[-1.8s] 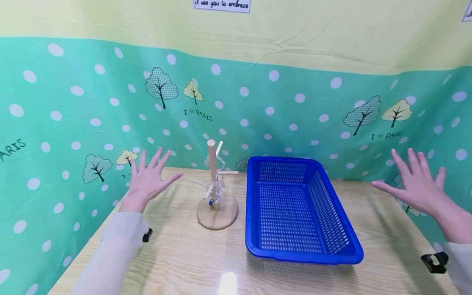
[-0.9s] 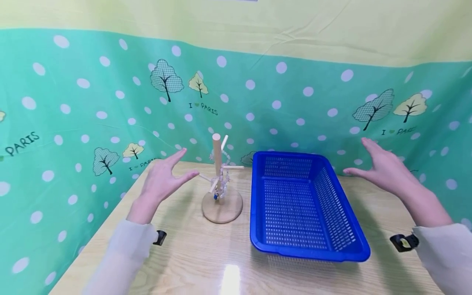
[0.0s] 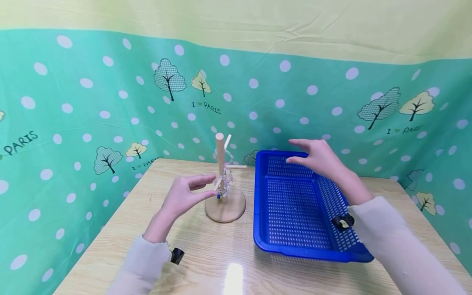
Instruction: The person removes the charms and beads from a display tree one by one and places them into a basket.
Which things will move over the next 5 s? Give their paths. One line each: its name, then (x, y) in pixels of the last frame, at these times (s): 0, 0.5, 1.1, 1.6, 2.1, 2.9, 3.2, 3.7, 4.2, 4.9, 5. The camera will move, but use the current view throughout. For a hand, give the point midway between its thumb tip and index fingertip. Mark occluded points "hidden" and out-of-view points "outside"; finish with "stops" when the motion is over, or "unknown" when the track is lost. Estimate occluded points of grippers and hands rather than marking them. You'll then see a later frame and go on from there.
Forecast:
pink bead bracelet: (229, 177) (229, 177) (227, 176) (230, 176) (236, 174) (261, 165) (269, 164) (272, 176) (270, 185) stops
right hand: (287, 151) (249, 161) (230, 172) (234, 172) (240, 166) (264, 156) (273, 156) (275, 168) (271, 179) (273, 166) (273, 163)

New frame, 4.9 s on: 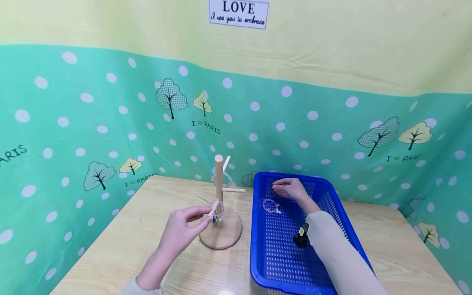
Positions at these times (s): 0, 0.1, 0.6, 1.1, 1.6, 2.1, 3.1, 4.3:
pale clear bead bracelet: (223, 178) (223, 178) (223, 178) (223, 178) (224, 178) (226, 178) (232, 164) (281, 182)
right hand: (272, 187) (272, 183) (259, 169) (235, 172) (222, 178) (223, 174) (234, 157) (283, 174)

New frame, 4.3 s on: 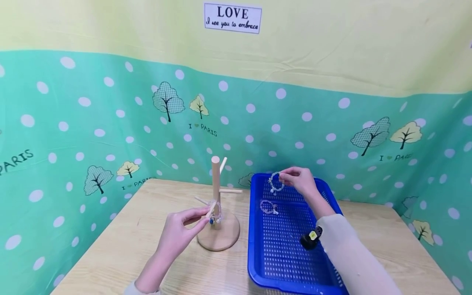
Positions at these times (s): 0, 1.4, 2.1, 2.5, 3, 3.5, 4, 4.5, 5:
pale clear bead bracelet: (277, 182) (284, 207) stops
left hand: (206, 216) (207, 215) (206, 215) (206, 215) (207, 215) (207, 215) (207, 213) (201, 200) (207, 201)
right hand: (279, 174) (287, 201) (292, 197) (291, 188) (283, 179) (267, 177) (248, 184) (237, 189) (237, 190)

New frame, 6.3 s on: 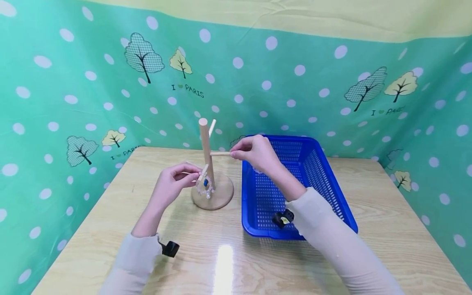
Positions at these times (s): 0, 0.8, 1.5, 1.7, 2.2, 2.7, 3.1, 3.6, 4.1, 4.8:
peach bead bracelet with charms: (204, 186) (202, 195) (218, 188) (230, 184) (260, 175) (282, 165) (289, 175) (288, 181) stops
left hand: (195, 173) (192, 183) (212, 177) (224, 172) (258, 163) (285, 153) (293, 169) (304, 150) (246, 124) (186, 169)
right hand: (228, 154) (229, 152) (290, 136) (312, 139) (339, 162) (334, 179) (332, 180) stops

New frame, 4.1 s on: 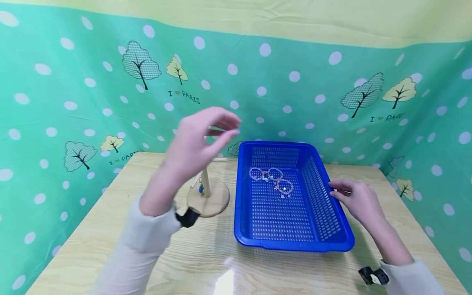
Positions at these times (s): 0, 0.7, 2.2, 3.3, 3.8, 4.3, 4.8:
key ring with blue charm: (201, 187) (201, 187) (181, 174) (180, 158) (249, 146) (295, 153) (301, 174)
left hand: (236, 129) (181, 174) (172, 168) (171, 147) (243, 133) (294, 144) (299, 169)

